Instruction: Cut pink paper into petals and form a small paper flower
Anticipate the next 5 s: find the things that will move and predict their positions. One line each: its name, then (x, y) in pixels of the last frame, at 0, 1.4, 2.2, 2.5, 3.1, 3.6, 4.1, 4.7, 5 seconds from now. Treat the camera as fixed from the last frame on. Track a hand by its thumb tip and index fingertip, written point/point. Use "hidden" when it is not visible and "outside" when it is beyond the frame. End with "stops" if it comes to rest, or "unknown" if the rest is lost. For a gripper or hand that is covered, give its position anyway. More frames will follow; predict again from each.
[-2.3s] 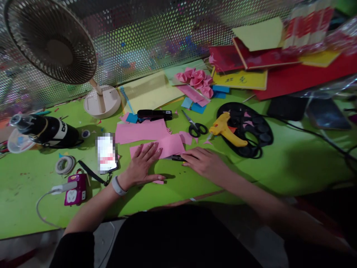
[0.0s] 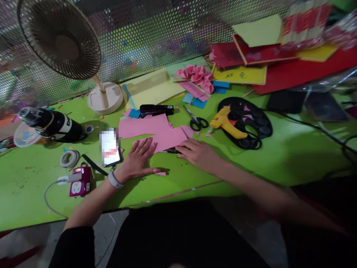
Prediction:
black and yellow utility knife: (174, 150) (174, 149) (174, 150) (174, 150) (174, 151) (172, 153) (169, 154) (164, 156) (161, 156)
right hand: (180, 154)/(177, 151) (180, 152)/(177, 149) (180, 152)/(177, 149) (180, 153)/(177, 149) (179, 155)/(177, 150) (176, 157)/(174, 153) (174, 158)/(172, 154) (169, 159)/(167, 155) (167, 160)/(165, 157)

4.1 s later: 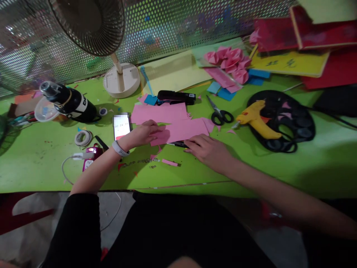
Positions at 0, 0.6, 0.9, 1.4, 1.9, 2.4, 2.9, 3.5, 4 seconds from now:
black and yellow utility knife: (181, 144) (176, 145) (174, 145) (171, 147) (191, 117) (232, 86) stops
long pink paper strip: (178, 132) (178, 131) (179, 131) (179, 133) (177, 131) (177, 129) (177, 130) (171, 121) (173, 129)
left hand: (156, 135)/(164, 129) (158, 135)/(165, 129) (159, 135)/(166, 129) (159, 136)/(165, 130) (156, 136)/(162, 130) (159, 139)/(162, 122) (160, 138)/(157, 131) (163, 125)/(161, 125) (159, 130)/(159, 134)
right hand: (187, 148)/(185, 144) (182, 149)/(179, 145) (180, 149)/(177, 146) (175, 150)/(172, 146) (197, 121)/(191, 118) (201, 102)/(203, 102) (193, 123)/(196, 122) (198, 122)/(200, 121) (188, 125)/(190, 127)

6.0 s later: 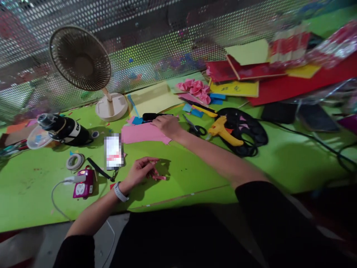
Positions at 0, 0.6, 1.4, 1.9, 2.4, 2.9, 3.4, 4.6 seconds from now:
long pink paper strip: (147, 132) (158, 133) (161, 155) (158, 145) (160, 147) (158, 146) (163, 149) (167, 150)
left hand: (158, 162)/(159, 161) (153, 157)/(153, 148) (154, 142)/(155, 143) (157, 145)/(153, 147) (151, 143)/(149, 145) (154, 147)/(149, 139) (160, 152)/(143, 132) (177, 199)/(174, 167)
right hand: (151, 123)/(154, 124) (167, 124)/(167, 127) (176, 162)/(162, 155) (171, 155)/(166, 156) (171, 157)/(173, 158) (169, 153)/(174, 156) (170, 153)/(170, 145) (179, 181)/(171, 164)

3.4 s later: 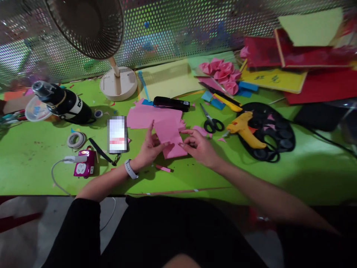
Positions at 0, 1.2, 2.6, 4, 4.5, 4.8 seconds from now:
long pink paper strip: (171, 138) (174, 141) (176, 145) (176, 145) (176, 141) (175, 142)
left hand: (168, 142)/(152, 117) (179, 191)/(180, 159) (171, 193)/(176, 161) (174, 187)/(176, 163) (184, 163)/(173, 170) (181, 163)/(171, 171)
right hand: (179, 145)/(179, 135) (182, 174)/(177, 156) (186, 162)/(181, 157) (178, 164)/(192, 168) (182, 162)/(190, 166) (181, 163)/(192, 167)

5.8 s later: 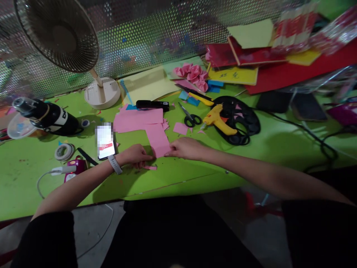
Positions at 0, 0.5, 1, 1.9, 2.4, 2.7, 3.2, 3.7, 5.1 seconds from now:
black and yellow utility knife: (197, 95) (197, 95) (196, 93) (198, 77) (187, 129) (179, 134) (176, 136) (172, 138) (167, 144)
long pink paper strip: (158, 141) (159, 144) (160, 143) (160, 141) (143, 121) (150, 133) (149, 136) stops
left hand: (155, 158)/(144, 167) (159, 153)/(153, 141) (160, 151)/(155, 137) (151, 145)/(151, 143) (147, 135)/(145, 135) (147, 136)/(145, 134) (154, 158)/(153, 135) (156, 162)/(155, 138) (142, 138)/(148, 138)
right hand: (165, 155)/(178, 155) (189, 116)/(191, 109) (207, 95)/(207, 92) (193, 89)/(203, 79) (189, 136)/(187, 129) (181, 138)/(179, 133) (181, 138)/(176, 134) (178, 141)/(172, 137) (172, 146)/(168, 144)

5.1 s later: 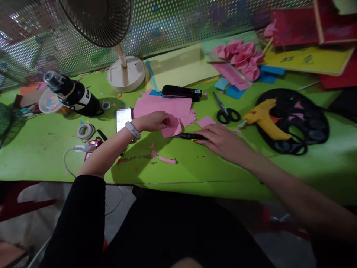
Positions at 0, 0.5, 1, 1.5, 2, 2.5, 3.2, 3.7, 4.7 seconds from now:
black and yellow utility knife: (193, 137) (188, 138) (229, 94) (242, 84) stops
long pink paper strip: (171, 127) (171, 128) (170, 125) (171, 127) (167, 122) (188, 125) (185, 124) (188, 126) (190, 129)
left hand: (162, 127)/(168, 127) (163, 127)/(167, 127) (165, 125)/(170, 122) (166, 132)/(169, 122) (149, 139)/(154, 119) (179, 111)/(179, 108) (175, 113)/(184, 120) (191, 130)/(189, 127) (192, 132)/(188, 126)
right hand: (197, 140)/(191, 137) (190, 140)/(185, 137) (227, 101)/(223, 97) (205, 88)/(199, 89) (167, 115)/(168, 109) (188, 111)/(186, 99) (194, 129)/(193, 131) (194, 127)/(197, 131) (196, 123)/(199, 128)

